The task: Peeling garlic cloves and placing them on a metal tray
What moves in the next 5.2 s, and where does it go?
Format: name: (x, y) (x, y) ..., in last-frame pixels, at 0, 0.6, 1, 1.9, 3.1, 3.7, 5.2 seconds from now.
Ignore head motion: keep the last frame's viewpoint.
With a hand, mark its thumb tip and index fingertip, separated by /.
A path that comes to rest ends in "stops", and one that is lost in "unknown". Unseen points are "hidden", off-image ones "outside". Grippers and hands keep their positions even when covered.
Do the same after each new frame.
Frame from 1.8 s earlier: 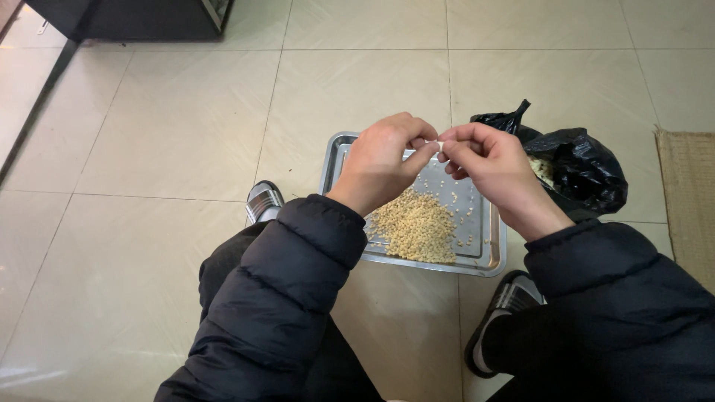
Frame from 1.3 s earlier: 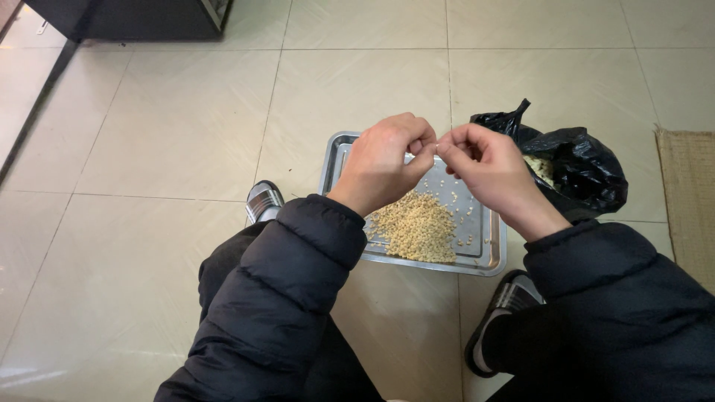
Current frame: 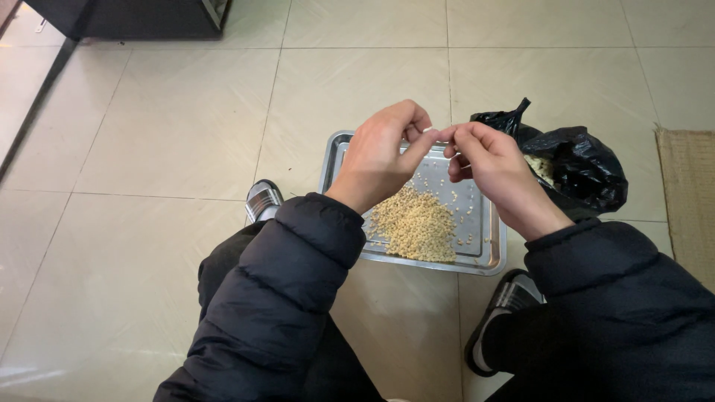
small white garlic clove: (431, 132) (448, 139) (445, 139) (440, 141) (457, 130) (456, 134) (442, 142)
left hand: (433, 134)/(426, 130) (435, 132)/(419, 146) (433, 134)/(428, 143) (433, 147)/(435, 147) (434, 135)/(417, 143) (428, 134)/(421, 141) (436, 144)/(440, 144)
right hand: (456, 132)/(438, 140) (455, 145)/(449, 131) (454, 137)/(446, 132) (443, 139)/(436, 144) (464, 127)/(458, 134) (464, 129)/(453, 130) (444, 140)/(433, 151)

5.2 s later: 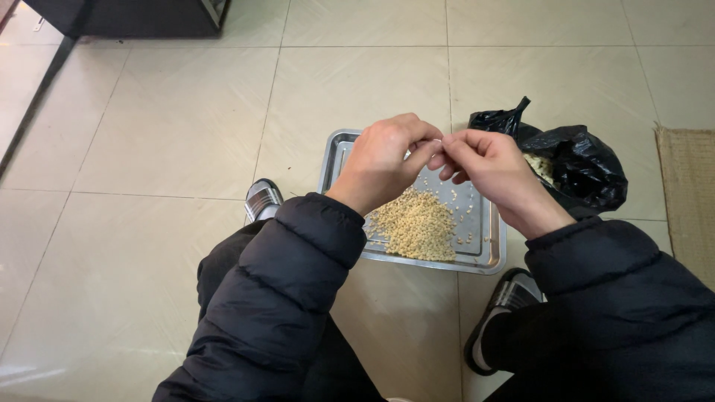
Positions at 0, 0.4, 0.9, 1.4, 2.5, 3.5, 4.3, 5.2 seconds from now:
left hand: (436, 143)/(440, 144) (438, 145)/(439, 144) (435, 122)/(421, 140) (435, 133)/(420, 144) (420, 133)/(426, 134) (437, 147)/(435, 148) (429, 131)/(422, 140) (426, 143)/(430, 133)
right hand: (443, 140)/(432, 151) (442, 141)/(438, 155) (459, 124)/(446, 149) (452, 138)/(449, 135) (454, 132)/(448, 137) (446, 148)/(439, 157) (446, 137)/(443, 146) (447, 137)/(441, 139)

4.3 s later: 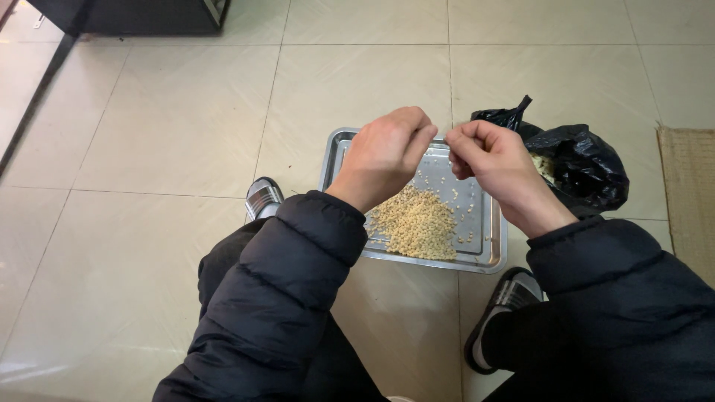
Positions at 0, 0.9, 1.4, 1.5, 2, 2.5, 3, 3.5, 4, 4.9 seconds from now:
left hand: (431, 130)/(424, 139) (427, 142)/(432, 132) (438, 142)/(440, 141) (438, 143)/(440, 142) (438, 145)/(436, 145) (433, 129)/(433, 132) (431, 133)/(429, 136) (433, 130)/(424, 139) (428, 135)/(430, 137) (436, 144)/(439, 147)
right hand: (448, 136)/(445, 145) (449, 135)/(443, 137) (444, 133)/(435, 151) (445, 136)/(437, 151) (447, 142)/(441, 152) (453, 144)/(443, 152) (458, 126)/(451, 146) (455, 132)/(449, 139) (451, 143)/(452, 130) (446, 141)/(441, 129)

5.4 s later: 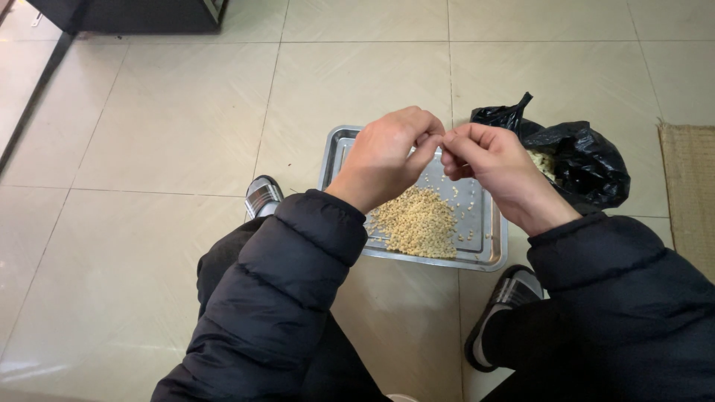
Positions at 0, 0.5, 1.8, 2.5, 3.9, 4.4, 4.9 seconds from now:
left hand: (436, 141)/(435, 141) (435, 122)/(421, 132) (442, 132)/(426, 143) (444, 135)/(423, 145) (442, 141)/(424, 145) (436, 141)/(426, 145) (434, 141)/(429, 144)
right hand: (443, 137)/(436, 148) (455, 134)/(451, 151) (451, 127)/(442, 154) (459, 117)/(457, 146) (452, 130)/(451, 145) (452, 137)/(444, 136) (443, 141)/(442, 140)

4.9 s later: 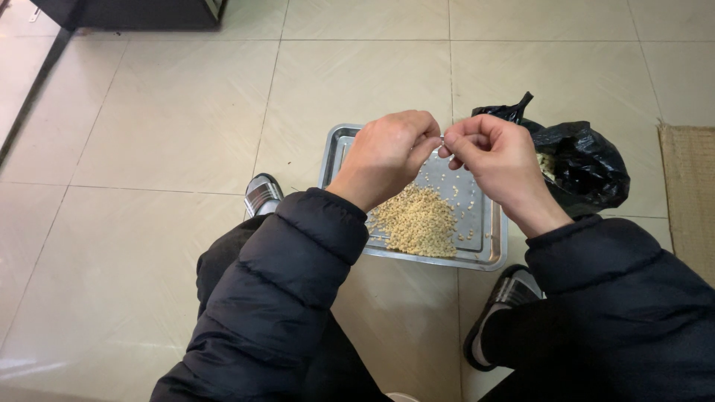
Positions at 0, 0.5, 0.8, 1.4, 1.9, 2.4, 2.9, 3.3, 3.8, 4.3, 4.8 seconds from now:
black plastic bag: (570, 162) (570, 162) (570, 162) (563, 146) (522, 156) (514, 155) (529, 175) (523, 179) (529, 179) (545, 184) (545, 184)
handful of garlic cloves: hidden hidden hidden hidden hidden hidden hidden hidden (517, 194) (558, 210) hidden
left hand: (435, 139)/(430, 141) (415, 132)/(434, 136) (419, 134)/(432, 135) (429, 154)/(427, 162) (466, 170)/(464, 167) (513, 177)/(507, 177) (490, 192)/(483, 197) (475, 194)/(468, 197) (487, 194)/(477, 204) (500, 188)/(502, 181) (514, 189)/(518, 184)
right hand: (444, 138)/(443, 138) (466, 134)/(449, 122) (466, 131)/(454, 120) (584, 101)/(580, 111) (556, 172)/(554, 165) (506, 204)/(501, 191) (504, 197)/(521, 184) (498, 191)/(508, 200) (524, 192)/(519, 177) (570, 194)/(557, 196) (487, 265)/(494, 264)

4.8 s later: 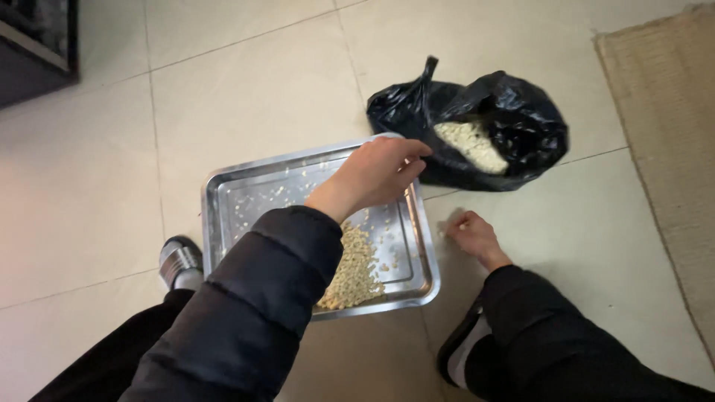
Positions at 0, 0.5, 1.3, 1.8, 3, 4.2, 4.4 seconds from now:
handful of garlic cloves: hidden hidden (362, 179) (302, 202) (297, 224) (311, 217) (303, 213)
left hand: (421, 164)/(428, 155) (322, 216)/(331, 203) (268, 269)/(273, 240) (241, 278)/(244, 244) (244, 225)/(244, 218) (230, 203)/(228, 208) (226, 200)/(222, 223)
right hand: (446, 229)/(454, 225) (447, 213)/(448, 215) (348, 153)/(341, 156) (289, 178)/(281, 179) (253, 186)/(266, 214) (281, 194)/(280, 208) (272, 175)/(275, 202)

